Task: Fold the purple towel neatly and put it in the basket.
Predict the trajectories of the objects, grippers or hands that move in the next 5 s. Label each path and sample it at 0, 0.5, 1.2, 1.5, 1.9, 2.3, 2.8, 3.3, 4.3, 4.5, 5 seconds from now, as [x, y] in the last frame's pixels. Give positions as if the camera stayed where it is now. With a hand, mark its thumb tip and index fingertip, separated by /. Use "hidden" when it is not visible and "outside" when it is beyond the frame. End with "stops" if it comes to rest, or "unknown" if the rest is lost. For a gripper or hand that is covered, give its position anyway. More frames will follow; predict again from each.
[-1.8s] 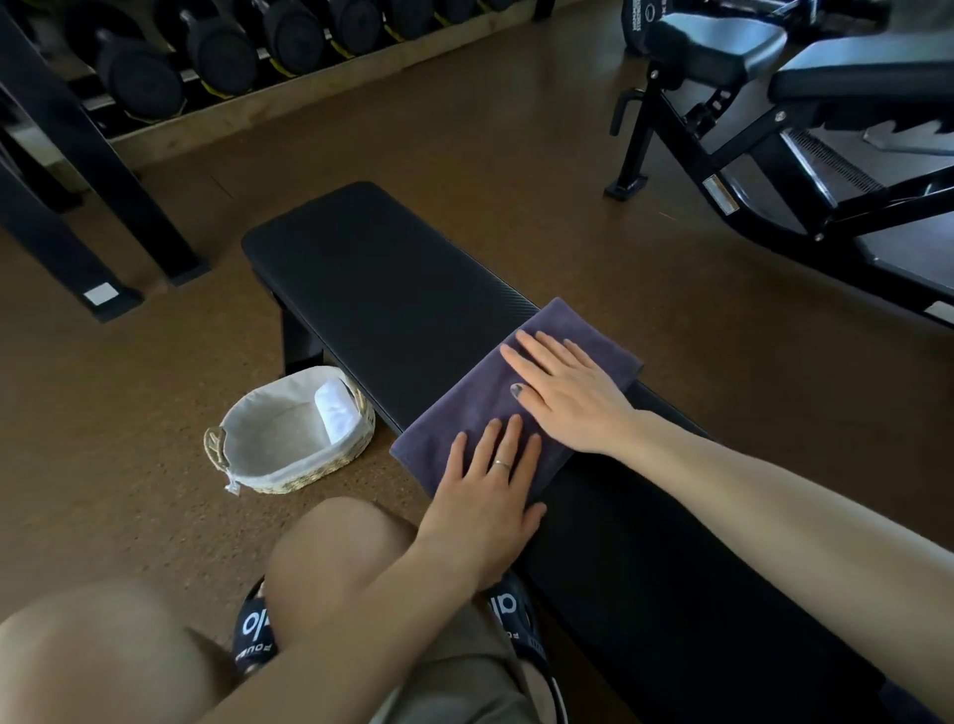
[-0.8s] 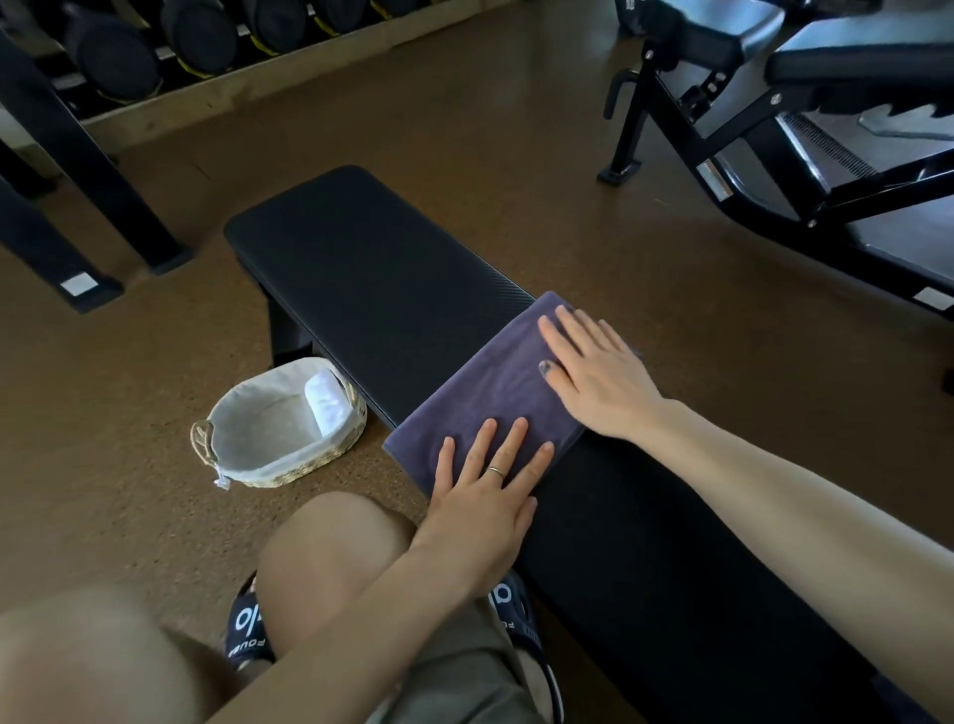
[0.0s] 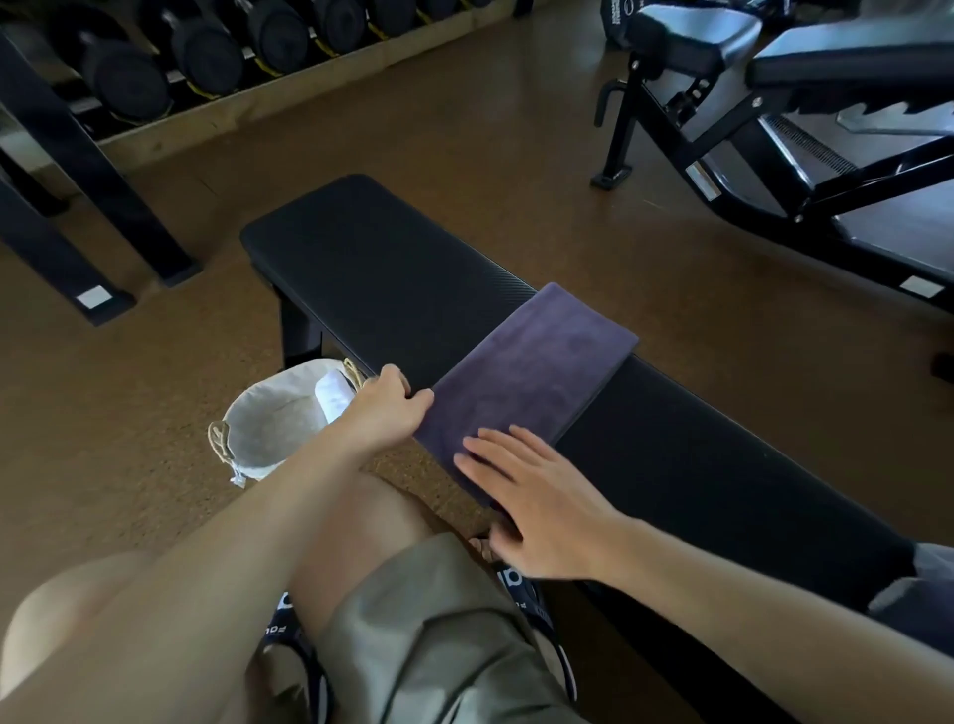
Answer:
purple towel: [525, 385] [521, 385] [519, 377] [523, 379] [532, 411] [533, 406] [533, 400] [532, 403] [533, 406] [533, 404] [534, 380]
left hand: [426, 389]/[408, 394] [424, 395]/[412, 402] [411, 408]/[424, 411] [417, 416]/[437, 438] [464, 481]/[455, 480] [478, 452]/[461, 459] [475, 410]/[470, 426] [475, 419]/[454, 445] [486, 484]/[481, 469] [458, 480]/[482, 452] [473, 417]/[487, 403]
right hand: [486, 527]/[459, 454] [495, 507]/[483, 482] [504, 485]/[495, 463] [524, 471]/[516, 454] [579, 504]/[564, 487] [587, 467]/[580, 463] [585, 435]/[585, 445] [583, 445]/[586, 469] [567, 485]/[556, 458] [565, 505]/[559, 455] [584, 431]/[580, 414]

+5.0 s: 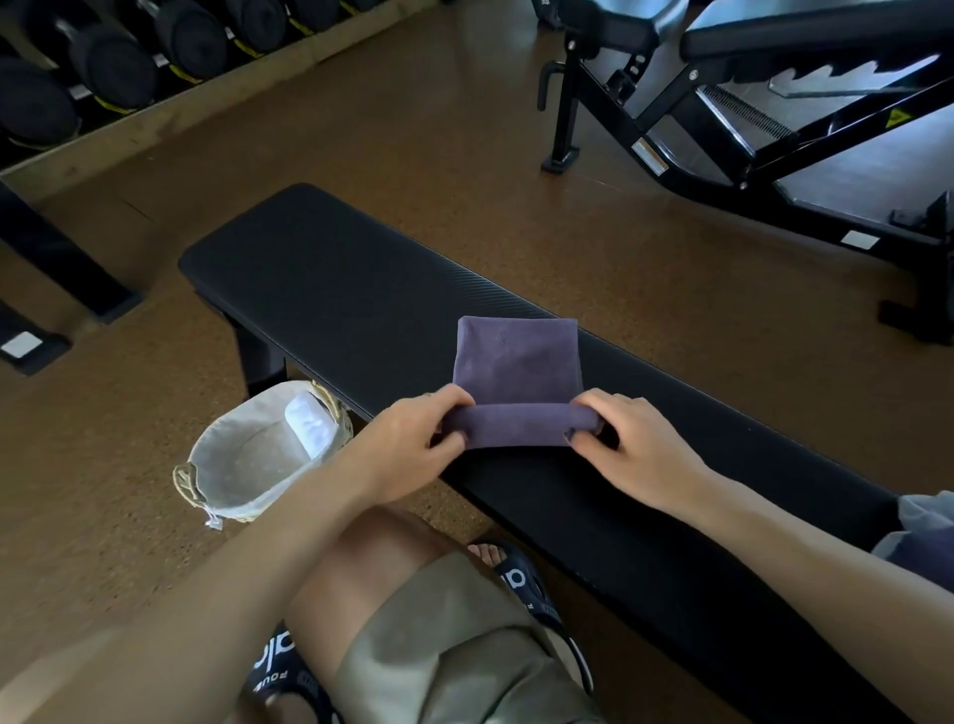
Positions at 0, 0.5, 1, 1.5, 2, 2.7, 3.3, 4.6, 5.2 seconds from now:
purple towel: [517, 387] [515, 380] [515, 380] [518, 377] [514, 356] [516, 350] [517, 351] [222, 401] [246, 425]
left hand: [459, 433]/[471, 417] [461, 383]/[460, 390] [460, 398]/[461, 384] [466, 428]/[476, 406] [458, 346]/[468, 342] [454, 335]/[467, 322] [481, 374]/[482, 351] [255, 397]/[250, 402] [261, 414]/[249, 425]
right hand: [574, 432]/[567, 414] [569, 387]/[576, 386] [572, 408]/[565, 392] [563, 429]/[556, 397] [561, 335]/[561, 328] [557, 326]/[559, 316] [544, 359]/[540, 341] [222, 459]/[259, 433] [248, 449]/[255, 442]

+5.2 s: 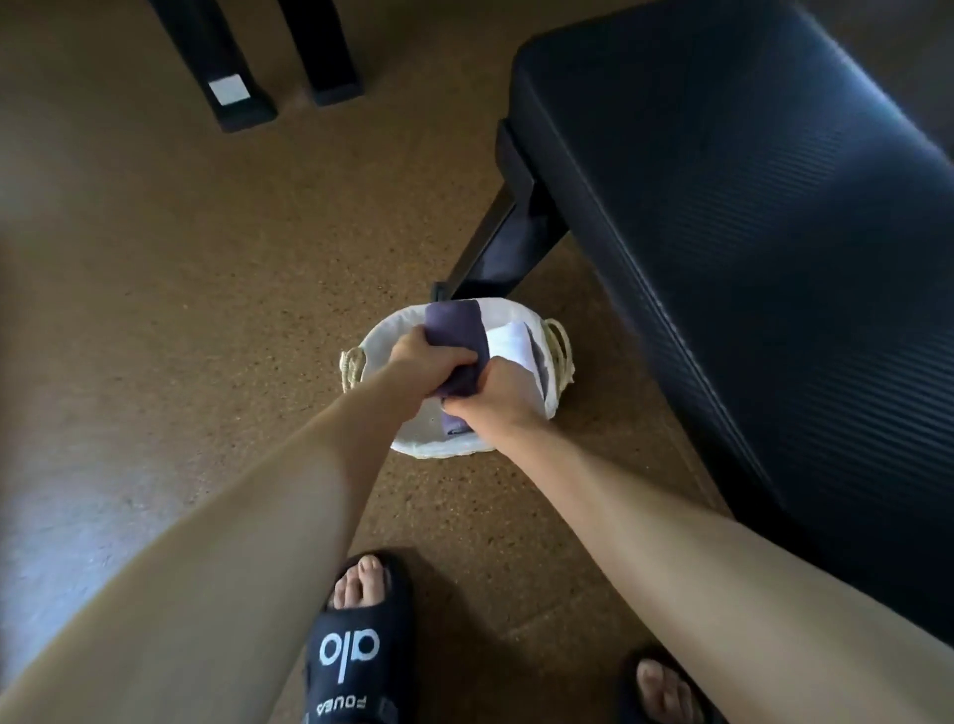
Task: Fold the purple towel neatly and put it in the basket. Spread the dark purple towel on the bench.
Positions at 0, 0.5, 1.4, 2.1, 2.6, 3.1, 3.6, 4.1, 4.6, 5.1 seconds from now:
purple towel: [456, 355] [460, 367] [487, 409] stops
left hand: [487, 356]/[456, 353] [463, 377]/[437, 366] [534, 363]/[531, 344] unknown
right hand: [450, 395]/[467, 396] [449, 397]/[476, 391] [565, 376]/[555, 371] unknown

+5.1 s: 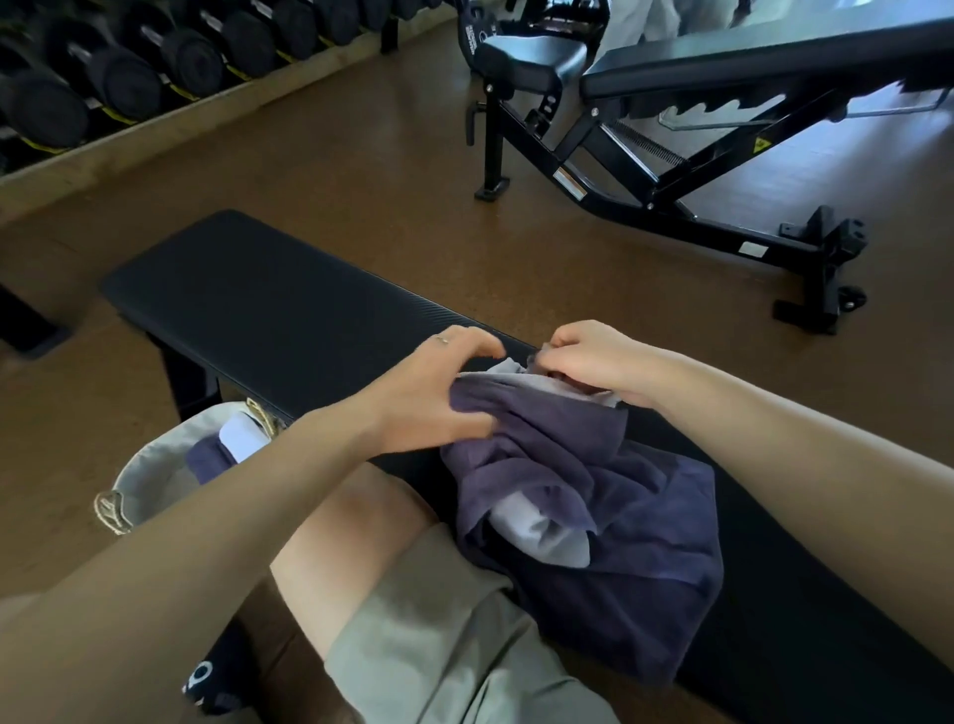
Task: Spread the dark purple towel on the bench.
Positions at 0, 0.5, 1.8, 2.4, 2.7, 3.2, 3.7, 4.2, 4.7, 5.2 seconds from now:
dark purple towel: [596, 522] [603, 527] [586, 543] [534, 511] [507, 491] [506, 476] [491, 470] [464, 443] [428, 423] [402, 399]
light gray towel: [537, 522] [534, 486] [526, 456] [616, 404] [653, 492] [677, 505] [724, 570] [724, 570] [724, 570] hidden
left hand: [492, 422]/[502, 358] [497, 397]/[480, 396] [467, 404]/[455, 407] [484, 496]/[504, 432] [465, 420]/[476, 417] [459, 399]/[468, 397] [419, 368]/[426, 352] [321, 344]/[325, 350] [281, 338]/[264, 349] [212, 334]/[219, 345]
right hand: [532, 355]/[541, 373] [539, 342]/[530, 342] [497, 475]/[490, 378] [624, 389]/[632, 343] [659, 527]/[610, 406] [653, 470]/[657, 458] [537, 416]/[526, 383] [386, 346]/[392, 332] [363, 324]/[382, 286] [317, 320]/[301, 307]

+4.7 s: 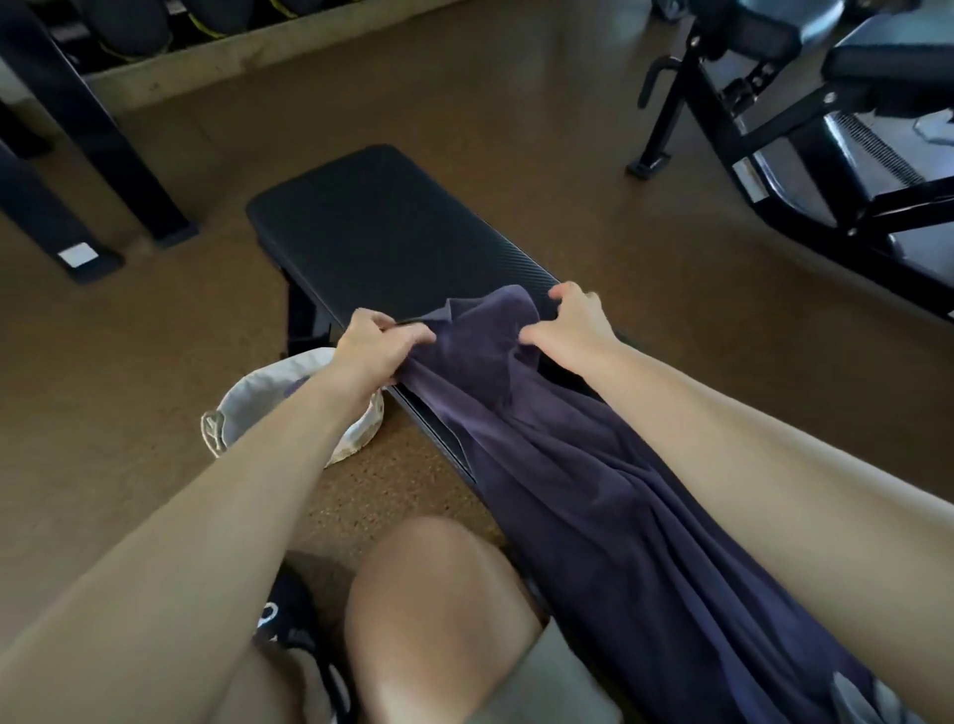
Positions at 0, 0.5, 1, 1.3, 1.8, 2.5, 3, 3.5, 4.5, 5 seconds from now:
dark purple towel: [611, 508] [608, 489] [604, 482] [577, 435] [564, 425] [542, 401] [524, 376] [523, 388] [498, 375] [500, 374]
left hand: [435, 330]/[409, 332] [358, 302]/[361, 313] [379, 324]/[380, 310] [355, 311]/[356, 297] [330, 303]/[332, 294] [287, 252]/[266, 245] [274, 236]/[276, 242] [285, 278]/[269, 281] [673, 625]/[634, 560] [661, 634]/[623, 591]
right hand: [525, 331]/[552, 287] [482, 321]/[466, 298] [503, 292]/[506, 301] [535, 195]/[533, 199] [535, 217]/[532, 224] [470, 187]/[476, 208] [444, 159]/[438, 164] [468, 191]/[482, 211] [707, 424]/[723, 427] [746, 427]/[749, 416]

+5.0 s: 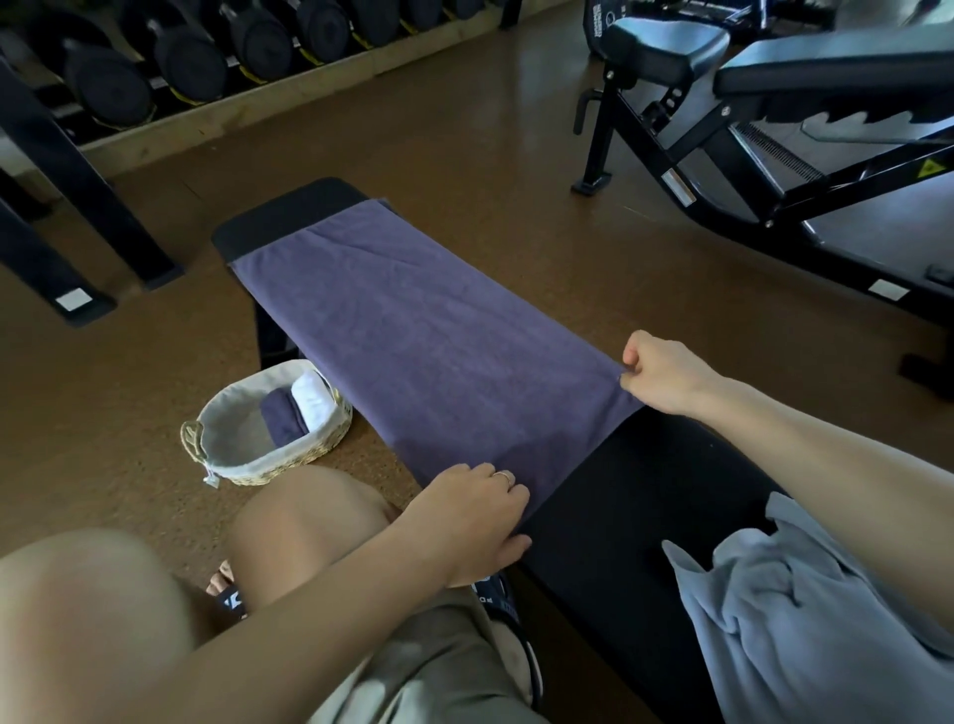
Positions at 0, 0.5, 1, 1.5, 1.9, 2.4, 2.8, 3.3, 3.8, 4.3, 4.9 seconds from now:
left hand: [539, 529]/[515, 504] [509, 535]/[501, 518] [546, 542]/[526, 528] [513, 567]/[551, 477] [521, 572]/[571, 473] [503, 454]/[515, 376] [351, 301]/[337, 271] [293, 271]/[263, 248] [273, 274]/[240, 258] [287, 268]/[248, 250] [253, 265]/[231, 259]
right hand: [625, 371]/[627, 362] [635, 368]/[629, 360] [648, 371]/[641, 364] [576, 381]/[588, 345] [567, 392]/[579, 345] [492, 337]/[498, 295] [400, 260]/[407, 242] [354, 212]/[366, 195] [342, 215]/[360, 193] [341, 216]/[357, 193] [373, 202]/[372, 190]

